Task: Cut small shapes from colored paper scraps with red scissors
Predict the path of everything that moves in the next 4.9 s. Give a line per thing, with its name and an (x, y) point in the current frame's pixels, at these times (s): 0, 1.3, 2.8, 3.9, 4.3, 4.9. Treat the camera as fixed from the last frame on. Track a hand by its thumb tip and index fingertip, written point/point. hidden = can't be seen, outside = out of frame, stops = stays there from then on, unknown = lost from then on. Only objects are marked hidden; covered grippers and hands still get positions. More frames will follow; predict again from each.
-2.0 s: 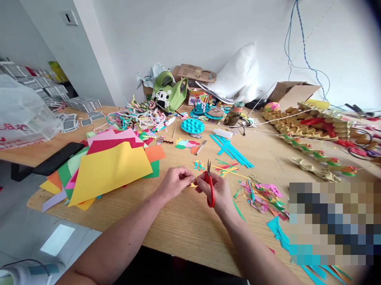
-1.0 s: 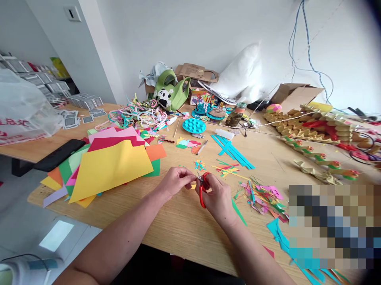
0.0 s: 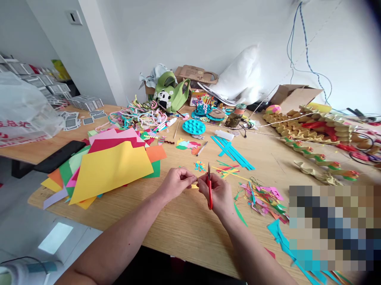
red-handled scissors: (210, 188) (200, 193) stops
left hand: (200, 178)/(197, 182) (194, 173)/(192, 174) stops
right hand: (196, 180)/(199, 184) (187, 184)/(192, 194) stops

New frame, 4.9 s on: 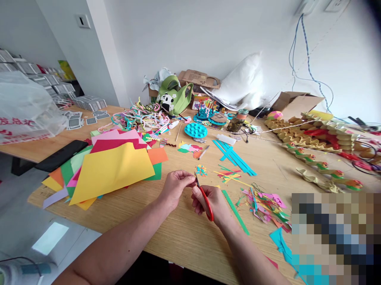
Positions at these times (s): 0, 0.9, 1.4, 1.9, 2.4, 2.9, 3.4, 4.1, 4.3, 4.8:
red-handled scissors: (204, 198) (204, 198) (204, 198) (204, 198) (215, 191) (222, 188) (222, 188) (224, 193) (216, 190) (217, 188)
yellow paper strip: (218, 187) (218, 187) (218, 187) (218, 187) (218, 187) (218, 187) (194, 184) (199, 173) (207, 173) (210, 170)
left hand: (196, 178)/(195, 179) (197, 178)/(195, 181) (197, 178)/(195, 180) (196, 178)/(194, 179) (186, 171)/(184, 172) (178, 171)/(178, 173) (175, 175)/(177, 173) (182, 172)/(180, 169) (190, 176)/(188, 171) (206, 193)/(200, 191)
right hand: (190, 188)/(195, 201) (190, 188)/(195, 202) (190, 190)/(196, 201) (189, 190)/(196, 201) (204, 179)/(203, 192) (212, 176)/(209, 187) (212, 176)/(210, 187) (213, 178)/(210, 187) (205, 179)/(203, 183) (203, 180)/(207, 182)

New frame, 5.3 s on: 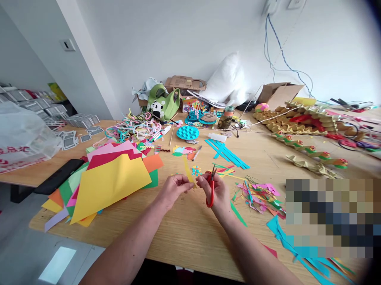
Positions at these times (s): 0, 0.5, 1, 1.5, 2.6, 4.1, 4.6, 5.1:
red-handled scissors: (211, 187) (200, 192) (210, 177) (200, 156) (194, 157) stops
yellow paper strip: (189, 171) (178, 150) (183, 120) (168, 117) (174, 126) (177, 131) stops
left hand: (196, 185)/(192, 187) (184, 158)/(180, 160) (193, 138)/(189, 138) (181, 134)/(177, 134) (185, 140)/(180, 142) (185, 145)/(181, 146) stops
right hand: (198, 178)/(201, 181) (188, 189)/(192, 195) (195, 169)/(198, 179) (185, 154)/(194, 165) (182, 153)/(187, 166) stops

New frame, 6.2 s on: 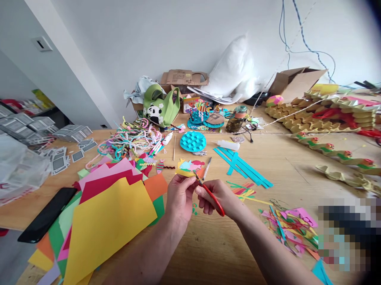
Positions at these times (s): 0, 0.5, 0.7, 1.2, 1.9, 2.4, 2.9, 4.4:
yellow paper strip: (185, 173) (186, 172) (187, 171) (187, 170) (188, 169) (189, 170) (191, 170) (194, 170)
left hand: (197, 177)/(191, 178) (198, 177)/(192, 175) (197, 176)/(190, 174) (198, 177)/(192, 173) (199, 177)/(193, 173) (199, 178)/(193, 173) (199, 178)/(192, 172) (199, 178)/(191, 170)

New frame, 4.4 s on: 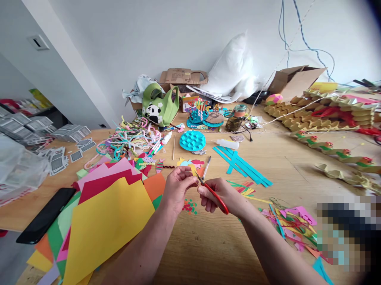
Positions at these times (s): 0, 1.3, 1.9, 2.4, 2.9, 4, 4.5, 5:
yellow paper strip: (193, 169) (198, 171) (198, 171) (199, 171) (201, 173) (203, 175) (203, 174) (209, 175)

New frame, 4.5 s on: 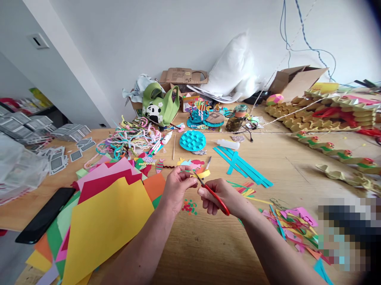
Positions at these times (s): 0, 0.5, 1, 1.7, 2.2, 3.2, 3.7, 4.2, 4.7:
yellow paper strip: (204, 174) (209, 176) (210, 176) (196, 176) (197, 175) (211, 172) (211, 170) (206, 173) (207, 174)

